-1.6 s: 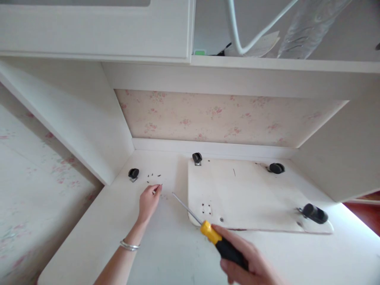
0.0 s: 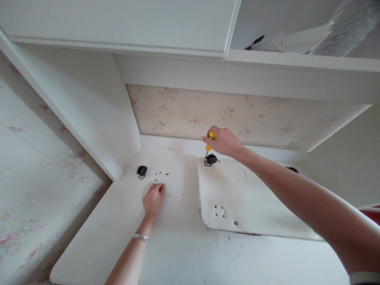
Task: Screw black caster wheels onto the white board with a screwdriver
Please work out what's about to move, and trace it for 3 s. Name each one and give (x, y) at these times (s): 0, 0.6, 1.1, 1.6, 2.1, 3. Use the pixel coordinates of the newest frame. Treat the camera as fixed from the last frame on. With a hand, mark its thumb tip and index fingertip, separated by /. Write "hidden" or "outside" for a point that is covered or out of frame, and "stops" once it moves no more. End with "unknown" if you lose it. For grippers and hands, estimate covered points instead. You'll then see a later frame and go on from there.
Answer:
right hand: (204, 137)/(208, 137) (203, 140)/(206, 137) (198, 134)/(208, 135) (201, 145)/(202, 141) (208, 142)/(205, 139) (202, 139)/(204, 136)

